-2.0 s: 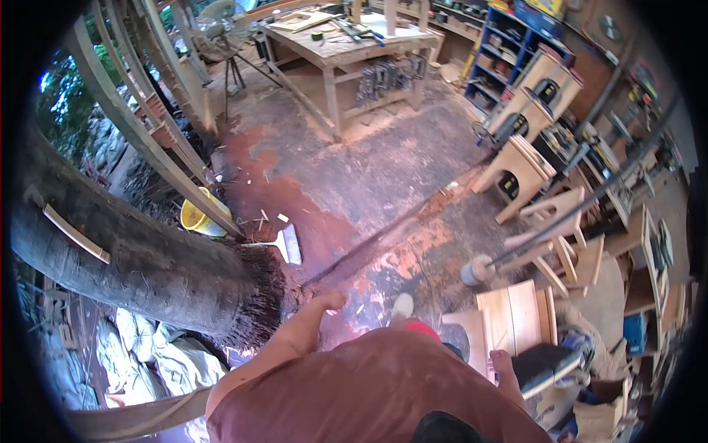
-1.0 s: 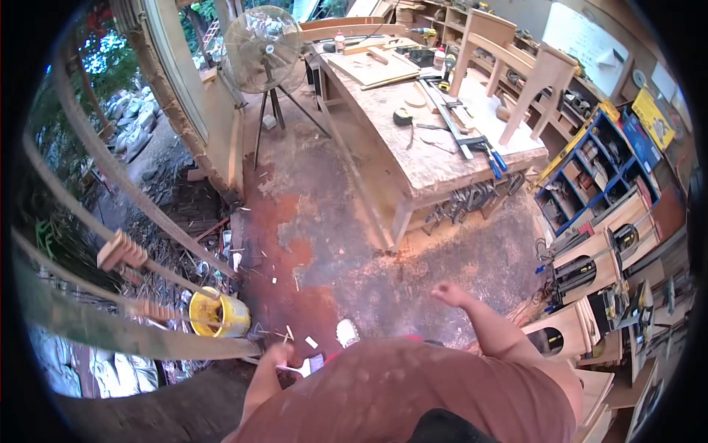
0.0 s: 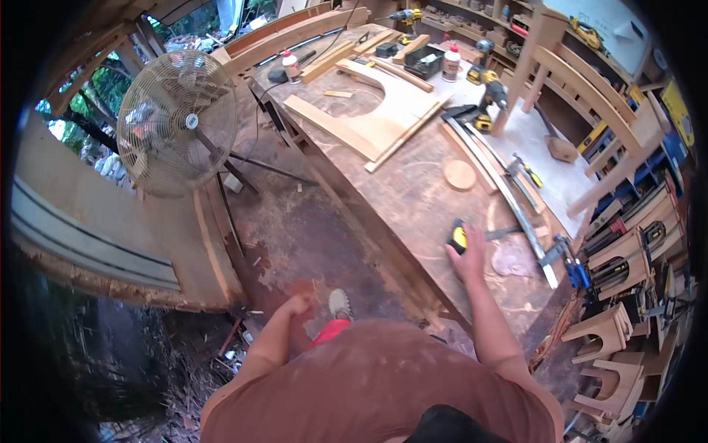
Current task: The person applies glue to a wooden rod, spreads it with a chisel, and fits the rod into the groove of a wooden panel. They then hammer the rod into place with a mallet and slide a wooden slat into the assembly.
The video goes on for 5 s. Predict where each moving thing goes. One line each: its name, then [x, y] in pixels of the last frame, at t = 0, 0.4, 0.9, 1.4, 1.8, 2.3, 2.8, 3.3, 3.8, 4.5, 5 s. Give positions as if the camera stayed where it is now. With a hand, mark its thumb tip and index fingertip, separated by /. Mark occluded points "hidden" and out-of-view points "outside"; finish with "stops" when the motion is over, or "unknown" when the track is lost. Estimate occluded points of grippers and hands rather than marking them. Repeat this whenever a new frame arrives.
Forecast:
yellow and black tape measure: [458, 236] [459, 229] [457, 214] [458, 217] [458, 217] [458, 217] [458, 217] [451, 210] [502, 264] stops
long grooved wooden rod: [402, 74] [402, 74] [402, 74] [402, 74] [404, 72] [399, 57] [405, 145] [408, 159] [409, 195] [429, 201] [399, 146]
white glue bottle with red cap: [291, 68] [291, 68] [291, 68] [291, 68] [291, 68] [291, 68] [291, 68] [291, 68] [291, 68] [291, 68] [284, 52]
left hand: [312, 299]/[313, 297] [339, 174]/[344, 170] [348, 112]/[353, 108] [389, 108]/[390, 112] [402, 70]/[406, 67] [390, 57]/[400, 50] [394, 140]/[410, 134] [363, 157]/[366, 151] [373, 178]/[382, 172] [324, 73]/[312, 66] [294, 49]/[284, 44]
right hand: [450, 245]/[467, 222] [445, 229]/[465, 214] [443, 208]/[464, 198] [403, 179]/[424, 171] [406, 177]/[422, 175] [406, 177]/[423, 178] [429, 181]/[442, 183] [443, 202]/[460, 193] [494, 255]/[514, 251] [435, 225]/[456, 215] [381, 152]/[400, 139]

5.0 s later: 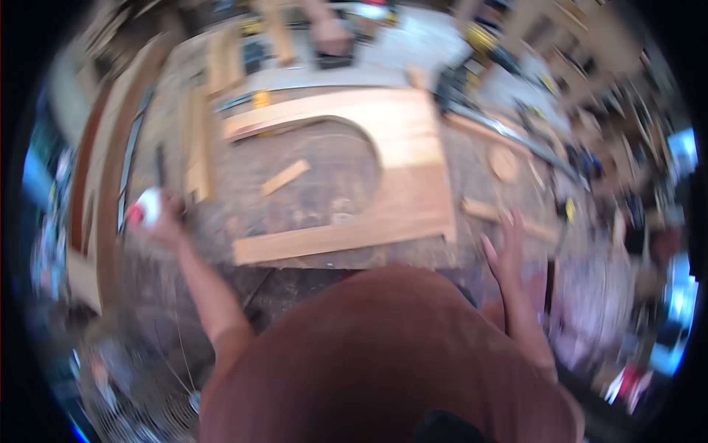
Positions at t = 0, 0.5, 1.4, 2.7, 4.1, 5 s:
long grooved wooden rod: [509, 220] [509, 220] [513, 223] [549, 229] [520, 224] [520, 224]
white glue bottle with red cap: [155, 209] [507, 207] [580, 249] [513, 211] [529, 249] [525, 251]
left hand: [165, 189]/[142, 199] [490, 188]/[503, 180] [467, 215]/[473, 199] [467, 220]/[469, 203] [542, 269]/[556, 234] [535, 275]/[550, 238]
right hand: [486, 235]/[502, 211] [542, 241]/[546, 204] [602, 249]/[609, 241] [539, 210]/[541, 199] [570, 267]/[579, 254] [573, 262]/[576, 253]

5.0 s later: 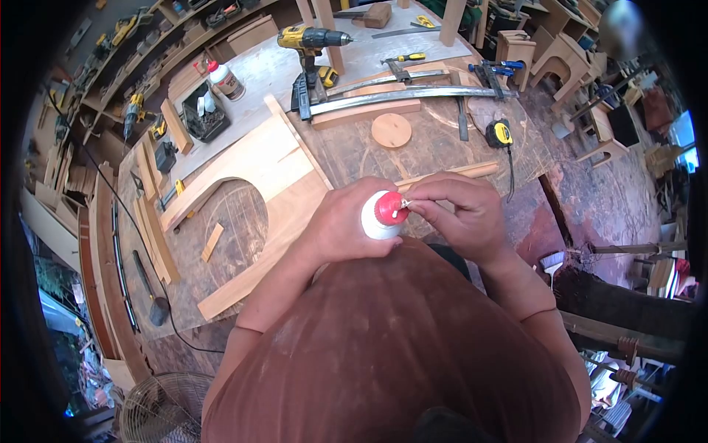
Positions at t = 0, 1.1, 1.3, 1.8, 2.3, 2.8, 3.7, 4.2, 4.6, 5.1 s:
white glue bottle with red cap: [383, 216] [360, 200] [348, 204] [333, 190] [337, 200] [326, 192] [317, 184] [320, 180] [322, 174] [335, 167]
dark metal chisel: [462, 117] [462, 117] [462, 117] [462, 117] [462, 117] [462, 117] [462, 117] [462, 117] [451, 114] [441, 97]
left hand: [395, 240]/[393, 188] [379, 203]/[369, 172] [364, 207]/[355, 176] [333, 171]/[333, 147] [317, 165]/[339, 148] [306, 167]/[325, 148] [291, 160]/[311, 144] [294, 158]/[315, 146] [299, 151]/[318, 142] [318, 146]/[337, 132]
right hand: [413, 205]/[408, 191] [419, 194]/[429, 168] [509, 149]/[520, 145] [520, 175]/[520, 179] [468, 116]/[460, 108] [461, 114]/[456, 114] [455, 115]/[452, 114] [454, 115]/[451, 114] [455, 112]/[452, 110] [440, 95]/[436, 86]

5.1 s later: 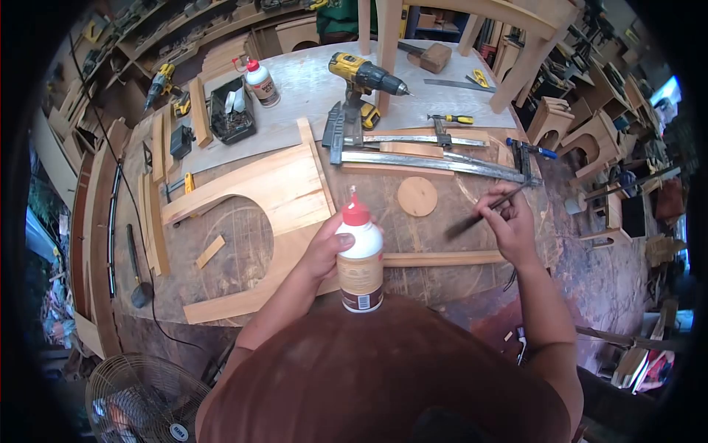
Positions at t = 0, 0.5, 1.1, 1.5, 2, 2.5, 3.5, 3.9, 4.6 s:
white glue bottle with red cap: [360, 257] [359, 301] [367, 323] [364, 315] [372, 330] [367, 319] [377, 319] [385, 321] [390, 319]
dark metal chisel: [485, 210] [408, 334] [430, 354] [441, 344] [435, 356] [445, 341] [482, 308] [485, 284] [494, 275]
left hand: [349, 235]/[370, 213] [367, 306]/[384, 239] [384, 343]/[403, 282] [368, 312]/[390, 249] [390, 339]/[411, 279] [375, 316]/[392, 256] [402, 323]/[413, 268] [410, 323]/[427, 282] [405, 330]/[423, 289]
right hand: [484, 208]/[484, 197] [406, 311]/[388, 316] [452, 316]/[428, 320] [447, 299]/[429, 309] [433, 316]/[421, 331] [437, 303]/[431, 317] [442, 306]/[449, 263] [445, 282]/[451, 270] [457, 254]/[466, 258]

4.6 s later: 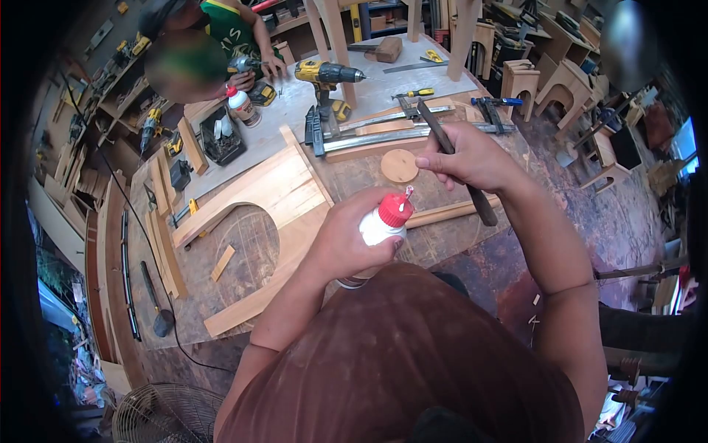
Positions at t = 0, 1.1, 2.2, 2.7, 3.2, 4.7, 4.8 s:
dark metal chisel: [457, 162] [437, 180] [472, 169] [448, 168] [453, 197] [427, 152] [426, 152]
left hand: [396, 238]/[400, 195] [398, 224]/[396, 189] [397, 233]/[395, 194] [406, 232]/[401, 195] [403, 234]/[406, 195] [384, 202]/[387, 168] [378, 202]/[385, 169]
right hand: [420, 159]/[432, 163] [429, 179]/[413, 171] [440, 153]/[458, 170] [423, 192]/[423, 184] [422, 192]/[433, 205] [394, 157]/[402, 155] [395, 155]/[405, 154]

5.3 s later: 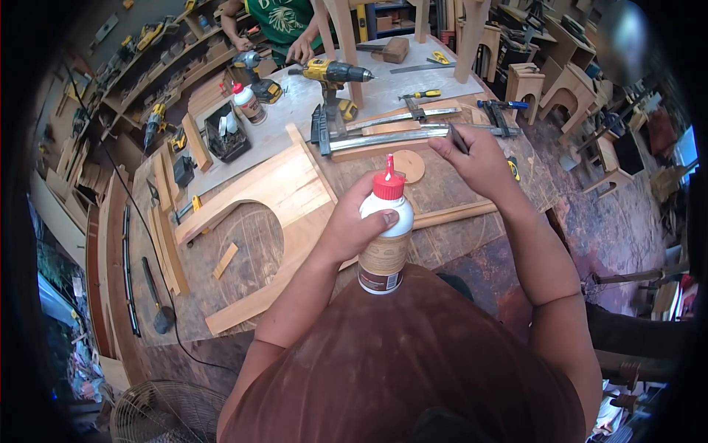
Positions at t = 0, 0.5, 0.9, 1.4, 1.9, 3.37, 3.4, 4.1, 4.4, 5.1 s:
white glue bottle with red cap: [384, 233] [387, 236] [367, 234] [340, 180] [348, 187] [361, 223] [360, 225] [351, 242] [352, 241] [355, 238]
dark metal chisel: [459, 141] [467, 159] [464, 191] [440, 218] [421, 231] [435, 207] [438, 208] [500, 262] [495, 258] [489, 275]
left hand: [393, 212]/[396, 175] [396, 223]/[402, 178] [365, 216]/[373, 181] [360, 191]/[347, 151] [365, 199]/[358, 152] [371, 228]/[369, 184] [368, 232]/[368, 188] [347, 240]/[350, 204] unknown
right hand: [432, 142]/[451, 150] [441, 169]/[458, 156] [490, 117]/[451, 139] [433, 196]/[417, 179] [406, 225]/[386, 183] [424, 194]/[422, 204] [429, 193]/[428, 205] [499, 251]/[497, 265] [493, 255]/[495, 259] [484, 250]/[478, 267]

